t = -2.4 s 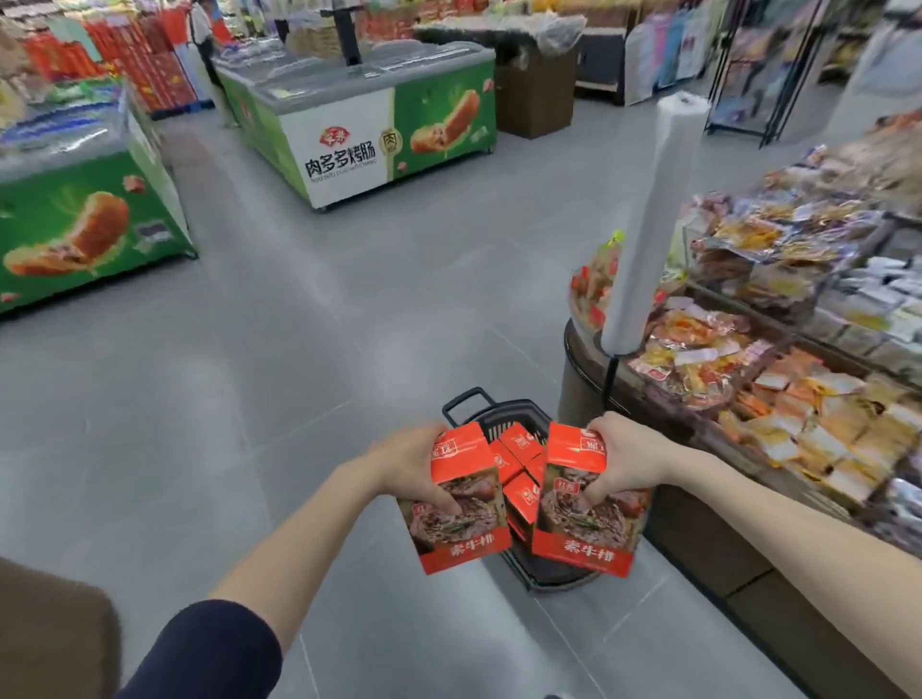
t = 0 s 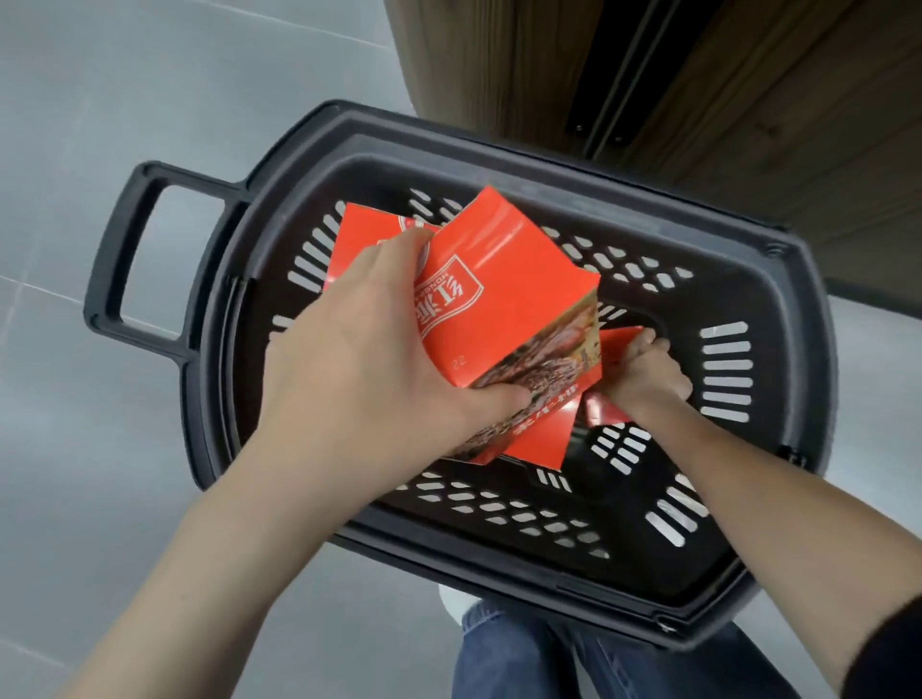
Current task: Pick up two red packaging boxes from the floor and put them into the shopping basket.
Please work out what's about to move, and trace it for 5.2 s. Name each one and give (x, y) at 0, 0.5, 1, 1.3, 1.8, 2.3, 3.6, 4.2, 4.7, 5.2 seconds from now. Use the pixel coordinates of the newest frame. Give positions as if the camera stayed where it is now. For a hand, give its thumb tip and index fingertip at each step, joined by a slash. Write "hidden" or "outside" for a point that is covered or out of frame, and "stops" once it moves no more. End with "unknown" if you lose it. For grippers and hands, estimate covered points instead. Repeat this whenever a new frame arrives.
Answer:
red packaging box: (614, 372) (658, 399) (658, 399) (658, 399) (658, 399) hidden hidden hidden hidden hidden
red packaging box: (504, 320) (590, 386) outside outside outside (678, 366) hidden hidden hidden hidden
left hand: (530, 401)/(461, 238) (594, 460)/(514, 259) (918, 609)/(901, 268) (896, 594)/(865, 242) (586, 483)/(525, 385) (544, 472)/(505, 395) unknown
right hand: (589, 383)/(650, 337) (693, 404)/(698, 238) (882, 662)/(825, 316) (822, 602)/(837, 361) (813, 424)/outside (624, 374)/(727, 365) unknown

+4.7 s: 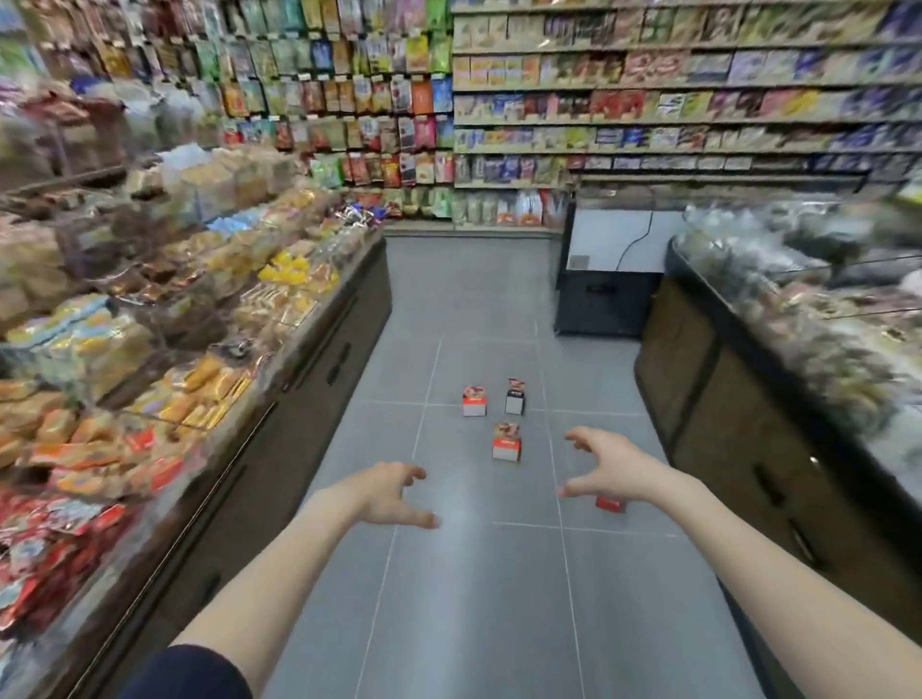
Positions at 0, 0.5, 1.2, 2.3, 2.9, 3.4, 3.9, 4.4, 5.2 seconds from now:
red packaging box: (611, 503) (611, 503) (611, 503) (611, 503) (613, 490) (573, 433) (548, 429) (554, 438) (555, 444)
left hand: (439, 521)/(422, 472) (496, 354)/(495, 334) (528, 326)/(529, 316) (595, 456)/(624, 456) (603, 471)/(624, 467) (562, 431)/(568, 421) (525, 435)/(527, 417) (503, 441)/(504, 429) (509, 450)/(503, 434)
right hand: (558, 493)/(564, 435) (586, 354)/(603, 333) (605, 318)/(616, 311) (622, 451)/(640, 450) (621, 469)/(640, 465) (573, 428)/(585, 411) (547, 424)/(554, 410) (548, 432)/(556, 419) (549, 439)/(556, 426)

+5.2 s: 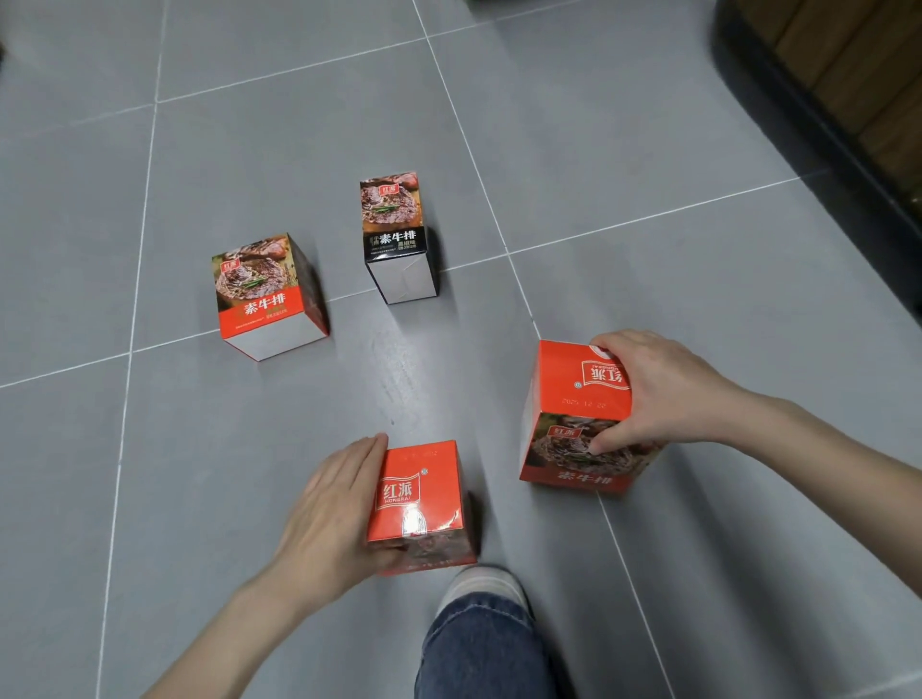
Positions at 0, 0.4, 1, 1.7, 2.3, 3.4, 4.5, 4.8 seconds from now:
red packaging box: (421, 504) (408, 490) hidden hidden hidden hidden hidden hidden
left hand: (418, 553)/(378, 446) (403, 524)/(373, 416) unknown

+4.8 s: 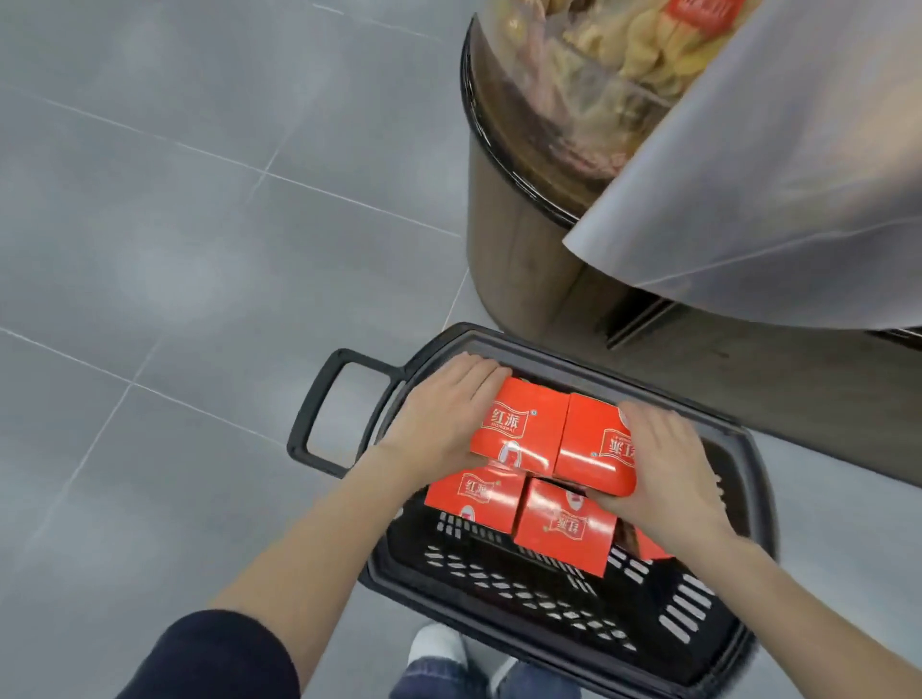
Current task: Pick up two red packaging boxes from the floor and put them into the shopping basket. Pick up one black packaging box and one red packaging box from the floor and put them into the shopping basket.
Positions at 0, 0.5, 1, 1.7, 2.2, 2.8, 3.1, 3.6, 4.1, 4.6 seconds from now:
red packaging box: (599, 447) (664, 471) hidden hidden hidden hidden hidden hidden hidden hidden
red packaging box: (519, 428) (524, 447) hidden hidden hidden hidden hidden hidden hidden hidden
left hand: (487, 479)/(494, 378) (507, 497)/(516, 353) unknown
right hand: (581, 500)/(605, 414) (627, 513)/(673, 383) unknown

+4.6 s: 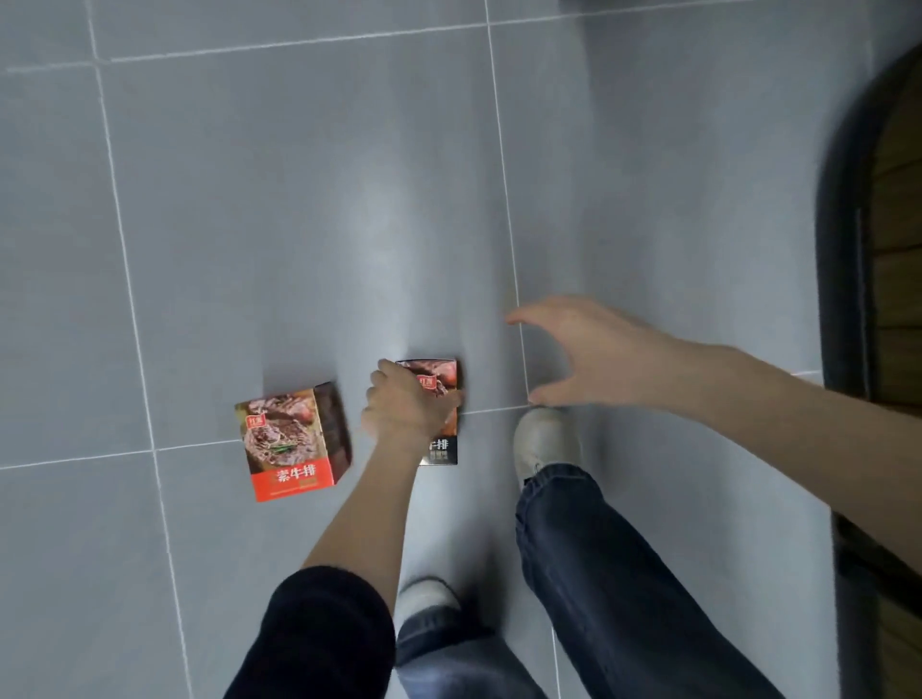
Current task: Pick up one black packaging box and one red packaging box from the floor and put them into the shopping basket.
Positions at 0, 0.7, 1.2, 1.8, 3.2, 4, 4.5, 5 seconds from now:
black packaging box: (429, 411) (420, 414) (345, 478) (433, 409) (390, 468) outside hidden hidden
red packaging box: (292, 441) (292, 441) (292, 441) (292, 441) (330, 521) hidden hidden hidden
left hand: (466, 392)/(393, 374) (425, 415)/(370, 368) (261, 557)/(252, 404) (283, 456)/(254, 380) (318, 581)/(294, 507) unknown
right hand: (531, 387)/(503, 310) (463, 410)/(428, 321) (290, 550)/(248, 409) (404, 446)/(385, 367) (363, 529)/(337, 447) unknown

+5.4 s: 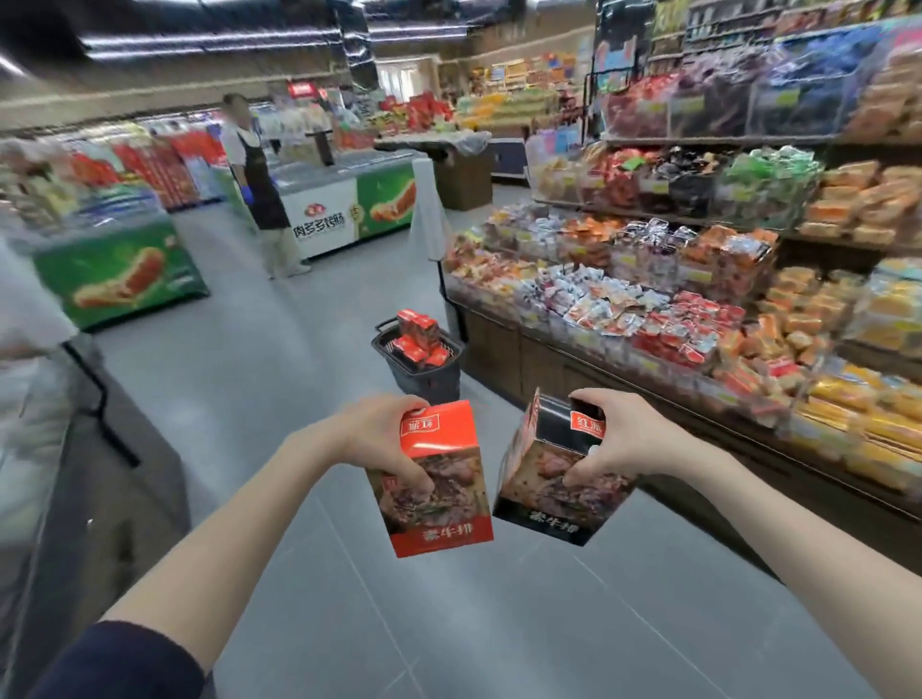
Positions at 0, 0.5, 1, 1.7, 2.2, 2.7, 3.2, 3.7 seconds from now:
black packaging box: (562, 467) (405, 352) (343, 285) (336, 258) (367, 254) (387, 280) (404, 326) (407, 334)
red packaging box: (434, 478) (334, 382) (291, 311) (300, 269) (335, 262) (373, 276) (395, 322) (397, 329)
left hand: (438, 486)/(438, 415) (334, 377)/(329, 349) (292, 303)/(287, 288) (297, 265)/(304, 254) (332, 261)/(341, 253) (366, 277)/(382, 272) (381, 324)/(400, 317) (385, 333)/(402, 323)
right hand: (562, 478)/(565, 407) (399, 356)/(401, 314) (339, 284)/(340, 269) (333, 258)/(339, 248) (362, 254)/(376, 244) (379, 282)/(402, 276) (395, 332)/(412, 323) (397, 342)/(411, 332)

